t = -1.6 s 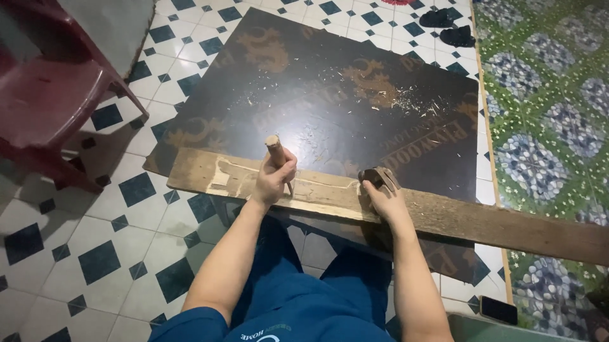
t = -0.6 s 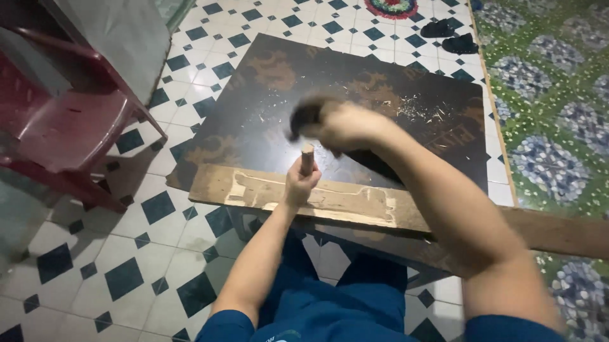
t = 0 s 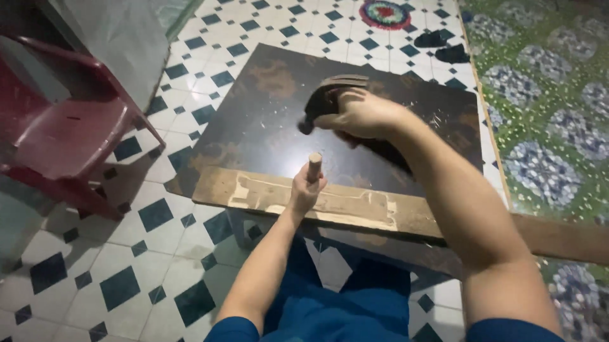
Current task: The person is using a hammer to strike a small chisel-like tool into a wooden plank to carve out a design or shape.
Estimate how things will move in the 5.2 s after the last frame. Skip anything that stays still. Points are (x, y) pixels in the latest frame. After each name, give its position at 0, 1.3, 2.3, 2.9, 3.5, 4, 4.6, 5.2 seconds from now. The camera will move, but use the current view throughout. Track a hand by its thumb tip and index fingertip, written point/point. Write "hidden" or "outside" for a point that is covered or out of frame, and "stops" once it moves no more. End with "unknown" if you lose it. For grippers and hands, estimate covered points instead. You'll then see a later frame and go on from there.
small chisel with wooden handle: (313, 177) (309, 168) (314, 171) (311, 151) (310, 165) (310, 166) (314, 163) (316, 166)
claw hammer with long dark handle: (348, 119) (385, 148) (368, 136) (371, 131) (379, 146) (377, 147) (342, 128) (353, 114)
left hand: (325, 179)/(320, 176) (320, 172)/(307, 165) (326, 176)/(317, 168) (320, 156)/(313, 147) (320, 168)/(312, 159) (318, 170)/(314, 160) stops
right hand: (318, 125)/(351, 143) (340, 154)/(345, 147) (317, 147)/(327, 132) (344, 136)/(343, 119) (333, 153)/(338, 144) (335, 154)/(335, 143) (303, 132)/(312, 131) (324, 116)/(339, 117)

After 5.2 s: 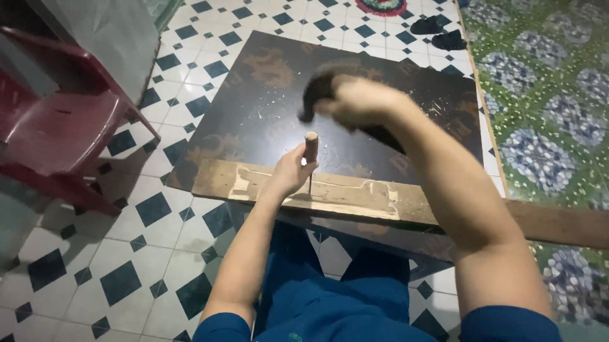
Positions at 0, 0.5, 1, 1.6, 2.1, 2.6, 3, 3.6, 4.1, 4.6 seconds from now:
small chisel with wooden handle: (311, 161) (291, 143) (302, 155) (307, 155) (308, 155) (312, 157) (312, 159) (290, 147) (291, 173) (285, 188)
claw hammer with long dark handle: (347, 106) (386, 140) (390, 143) (384, 141) (348, 104) (365, 110) (356, 107) (379, 145) (379, 156) (378, 165)
left hand: (315, 163)/(313, 155) (297, 145)/(289, 139) (307, 159)/(304, 150) (313, 159)/(309, 151) (313, 157)/(308, 150) (319, 163)/(314, 151) (316, 167)/(314, 155) (300, 146)/(288, 135) (306, 164)/(293, 151) (304, 189)/(297, 185)
right hand: (317, 109)/(333, 110) (351, 150)/(363, 151) (357, 153)/(364, 150) (346, 150)/(354, 146) (310, 106)/(324, 101) (326, 114)/(355, 127) (327, 109)/(345, 120) (347, 147)/(359, 159) (351, 159)/(351, 150) (350, 168)/(357, 172)

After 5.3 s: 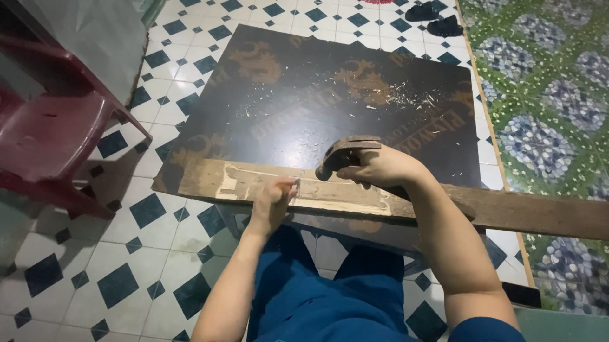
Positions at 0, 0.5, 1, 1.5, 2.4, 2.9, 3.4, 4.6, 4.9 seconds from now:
small chisel with wooden handle: (285, 190) (288, 194) (293, 189) (295, 174) (295, 171) (293, 167) (297, 162) (291, 181) (284, 179)
claw hammer with long dark handle: (366, 167) (366, 169) (346, 171) (342, 170) (332, 171) (334, 163) (335, 155) (331, 184) (352, 179)
left hand: (297, 192)/(292, 182) (304, 196)/(298, 186) (308, 190)/(299, 183) (305, 178)/(299, 176) (310, 171)/(302, 169) (306, 167)/(298, 164) (312, 165)/(301, 166) (302, 172)/(300, 168) (298, 176)/(294, 174)
right hand: (336, 173)/(349, 179) (328, 176)/(349, 187) (312, 179)/(314, 170) (309, 173)/(311, 153) (304, 171)/(311, 160) (308, 172)/(300, 158) (306, 154)/(300, 134) (307, 187)/(311, 185) (321, 181)/(320, 153)

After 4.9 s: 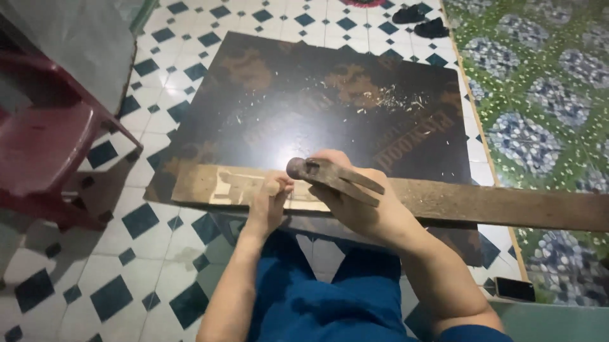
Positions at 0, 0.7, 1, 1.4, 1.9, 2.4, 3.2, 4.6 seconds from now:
claw hammer with long dark handle: (344, 185) (353, 236) (328, 213) (340, 204) (386, 205) (379, 203) (313, 187) (375, 199)
left hand: (292, 184)/(289, 182) (295, 197)/(296, 189) (301, 194)/(300, 191) (288, 176)/(282, 180) (286, 178)/(282, 176) (287, 181)/(284, 181) (292, 183)/(289, 185) (291, 179)/(286, 174)
right hand: (315, 187)/(312, 160) (317, 236)/(327, 202) (304, 217)/(297, 196) (306, 206)/(312, 200) (351, 214)/(361, 206) (345, 208)/(353, 198) (294, 195)/(291, 184) (344, 209)/(350, 199)

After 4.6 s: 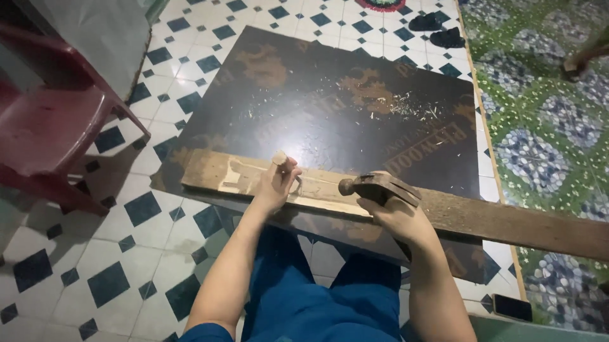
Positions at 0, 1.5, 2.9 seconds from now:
claw hammer with long dark handle: (384, 195) (307, 187) (379, 197)
left hand: (299, 170)/(294, 165) (295, 190)/(292, 198) (306, 161)/(299, 159)
right hand: (352, 202)/(359, 194) (269, 188)/(268, 169) (344, 207)/(350, 193)

